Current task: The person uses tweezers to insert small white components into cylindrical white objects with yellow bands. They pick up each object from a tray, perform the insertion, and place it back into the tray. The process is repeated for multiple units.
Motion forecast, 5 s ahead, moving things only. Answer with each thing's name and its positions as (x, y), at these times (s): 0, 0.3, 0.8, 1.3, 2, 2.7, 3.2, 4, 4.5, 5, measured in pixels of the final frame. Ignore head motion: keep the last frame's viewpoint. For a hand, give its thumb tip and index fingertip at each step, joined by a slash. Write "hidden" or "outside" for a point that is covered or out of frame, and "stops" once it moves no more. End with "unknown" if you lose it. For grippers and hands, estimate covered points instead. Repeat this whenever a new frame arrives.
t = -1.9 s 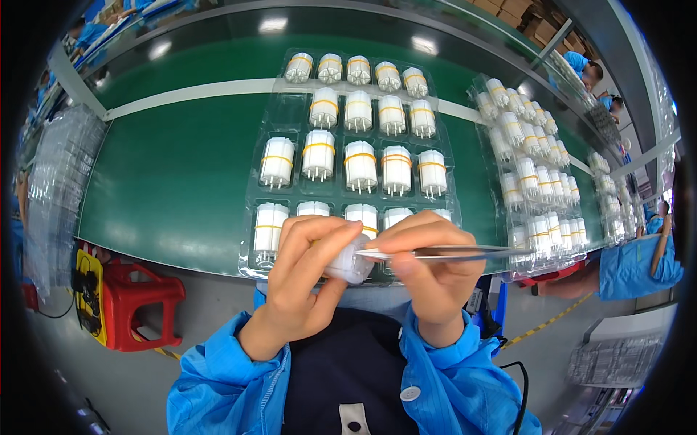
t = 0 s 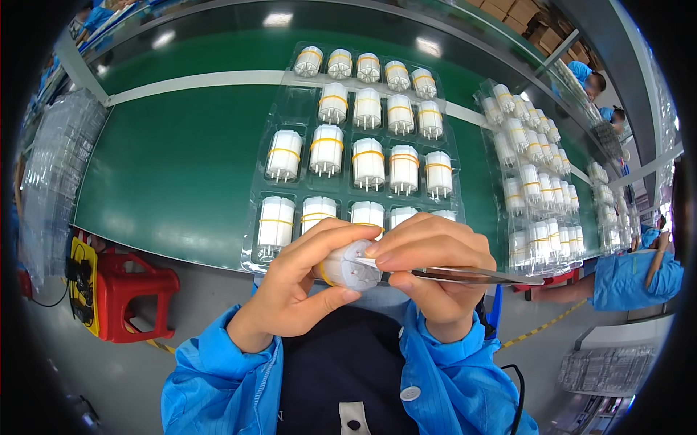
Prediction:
white cylinder with yellow band: (347, 265) (346, 265) (348, 265) (345, 261) (342, 256) (331, 254) (328, 252) (330, 253) (331, 258) (331, 269)
metal tweezers with white tips: (449, 274) (440, 270) (451, 282) (445, 263) (439, 268) (441, 266) (437, 261) (436, 280) (452, 272) (446, 273)
left hand: (359, 299)/(374, 232) (358, 300)/(372, 232) (359, 295)/(370, 228) (349, 286)/(367, 223) (348, 288)/(367, 219) (345, 290)/(343, 220) (341, 285)/(341, 220) (342, 286)/(352, 229) (315, 275)/(354, 227) (312, 288)/(359, 229)
right hand: (379, 281)/(386, 263) (381, 275)/(385, 261) (380, 269)/(378, 255) (385, 271)/(385, 250) (376, 271)/(376, 257) (379, 278)/(377, 255) (377, 272)/(376, 258) (372, 280)/(370, 265) (384, 289)/(381, 267) (378, 294)/(373, 267)

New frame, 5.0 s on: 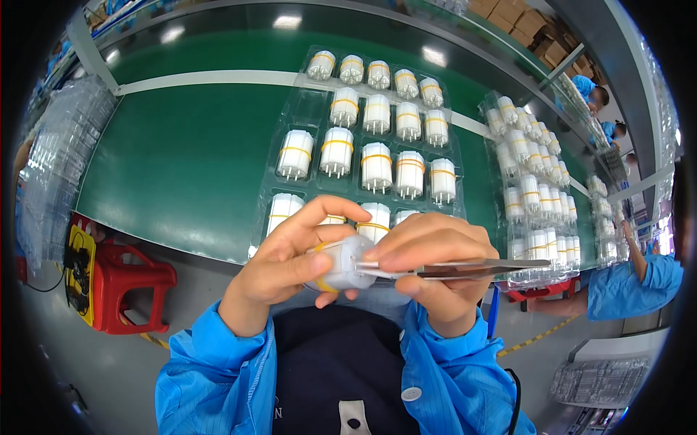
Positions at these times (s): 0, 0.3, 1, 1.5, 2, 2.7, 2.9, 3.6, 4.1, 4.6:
white cylinder with yellow band: (342, 263) (335, 254) (340, 256) (340, 255) (338, 251) (338, 250) (338, 249) (336, 248) (339, 262) (337, 268)
metal tweezers with white tips: (452, 269) (453, 253) (449, 263) (440, 266) (436, 253) (437, 252) (436, 251) (435, 254) (435, 265) (438, 264)
left hand: (325, 279)/(368, 227) (332, 283)/(354, 219) (354, 290)/(361, 216) (355, 284)/(363, 217) (351, 278)/(358, 213) (349, 276)/(359, 212) (348, 274)/(358, 211) (353, 278)/(356, 211) (347, 288)/(363, 221) (348, 306)/(362, 232)
right hand: (387, 287)/(384, 261) (408, 272)/(402, 242) (395, 279)/(397, 245) (378, 268)/(379, 247) (381, 259)/(381, 242) (384, 258)/(383, 241) (380, 255)/(380, 238) (381, 257)/(381, 237) (374, 273)/(372, 257) (378, 275)/(377, 255)

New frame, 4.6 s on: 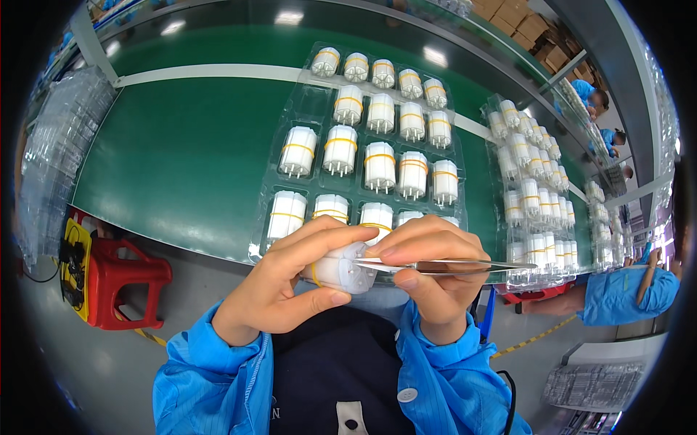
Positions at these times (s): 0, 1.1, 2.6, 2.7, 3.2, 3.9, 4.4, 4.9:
white cylinder with yellow band: (341, 269) (346, 254) (347, 260) (348, 260) (344, 259) stops
metal tweezers with white tips: (444, 266) (446, 268) (450, 256) (450, 268) (447, 266) (450, 263) (452, 261) (464, 263)
left hand: (351, 307)/(366, 233) (345, 262)/(359, 219) (339, 265)/(359, 217) (343, 272)/(362, 220) (350, 276)/(357, 217) (344, 273)/(357, 217) (339, 271)/(360, 219) (343, 261)/(346, 216)
right hand: (383, 277)/(383, 256) (396, 269)/(399, 246) (384, 264)/(389, 244) (392, 271)/(399, 248) (394, 265)/(398, 243) unknown

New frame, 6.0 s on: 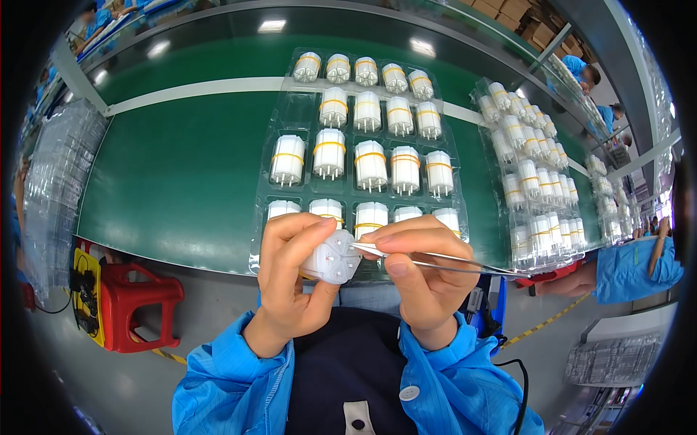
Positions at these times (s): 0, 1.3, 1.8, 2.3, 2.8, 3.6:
white cylinder with yellow band: (331, 257) (332, 245) (337, 245) (337, 143) (293, 103) (298, 105)
white cylinder with yellow band: (333, 108) (333, 108) (333, 108) (333, 108) (333, 108) (357, 241)
metal tweezers with white tips: (438, 261) (489, 219) (487, 220) (532, 222) (521, 226) (501, 269)
left hand: (343, 264)/(329, 222) (353, 274)/(330, 199) (363, 272)/(337, 200) (354, 149)/(347, 100) (312, 97)/(294, 84) (364, 266)/(366, 204)
right hand: (379, 257)/(382, 239) (486, 218)/(467, 196) (482, 220)/(465, 199) (527, 209)/(519, 198) (512, 209)/(507, 200) (481, 281)/(473, 246)

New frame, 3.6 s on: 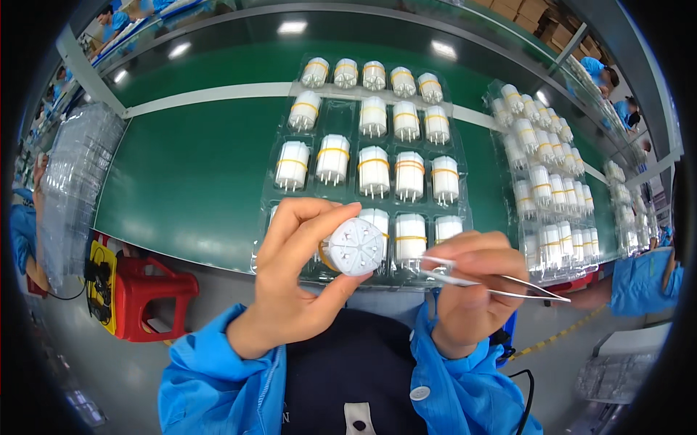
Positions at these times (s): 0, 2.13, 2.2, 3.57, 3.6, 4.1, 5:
white cylinder with yellow band: (352, 246) (344, 269) (345, 270) (340, 254) (339, 253) (333, 258) (329, 259)
metal tweezers with white tips: (490, 283) (430, 282) (431, 283) (441, 280) (436, 279) (420, 272) (421, 270)
left hand: (356, 270)/(356, 210) (344, 293)/(357, 231) (345, 295)/(358, 232) (341, 267)/(343, 223) (341, 265)/(340, 224) (333, 253)/(326, 234) (328, 254)/(324, 235)
right hand: (466, 294)/(463, 257) (368, 288)/(370, 263) (367, 291)/(370, 265) (386, 284)/(388, 265) (382, 281)/(384, 261) (366, 272)/(367, 251) (365, 271)/(365, 253)

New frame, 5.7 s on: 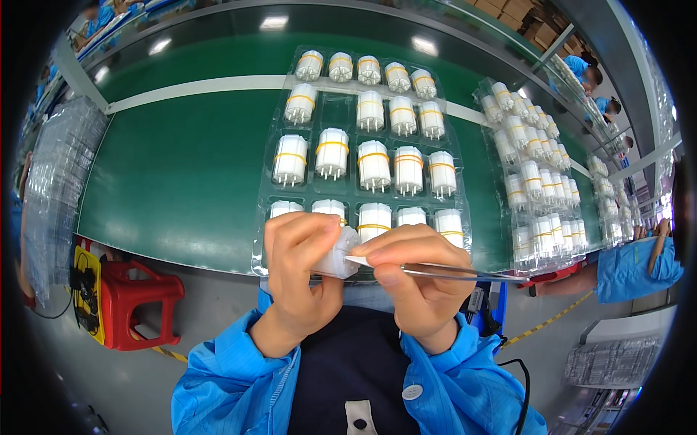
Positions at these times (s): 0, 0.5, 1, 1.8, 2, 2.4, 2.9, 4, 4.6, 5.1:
white cylinder with yellow band: (335, 252) (336, 266) (336, 266) (325, 261) (327, 264) (328, 263) (327, 262) (326, 262) (336, 245) (334, 255)
metal tweezers with white tips: (436, 271) (444, 253) (445, 244) (445, 254) (444, 262) (442, 256) (444, 259) (436, 269) (443, 276) (440, 273)
left hand: (329, 252)/(337, 226) (333, 260)/(338, 241) (337, 255)/(337, 243) (349, 266)/(321, 232) (347, 262)/(325, 236) (340, 256)/(331, 238) (341, 252)/(327, 237) (338, 255)/(326, 236) (344, 269)/(334, 206) (352, 254)/(324, 240)
right hand: (369, 268)/(373, 251) (388, 259)/(387, 240) (383, 255)/(384, 240) (391, 260)/(390, 238) (380, 267)/(383, 242) (374, 258)/(377, 240) (376, 260)/(378, 243) (362, 270)/(365, 253) (384, 280)/(389, 253) (377, 274)/(380, 252)

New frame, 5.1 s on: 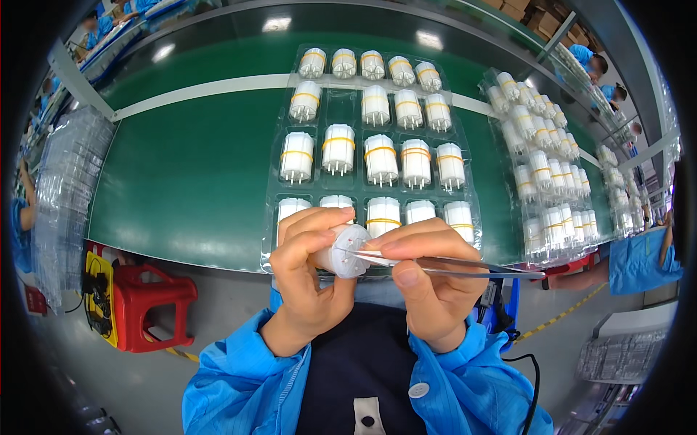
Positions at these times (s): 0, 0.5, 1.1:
left hand: (360, 249)/(330, 236) (350, 245)/(325, 234) (346, 239)/(329, 227)
right hand: (384, 268)/(386, 246) (373, 263)/(373, 243) (363, 263)/(366, 245)

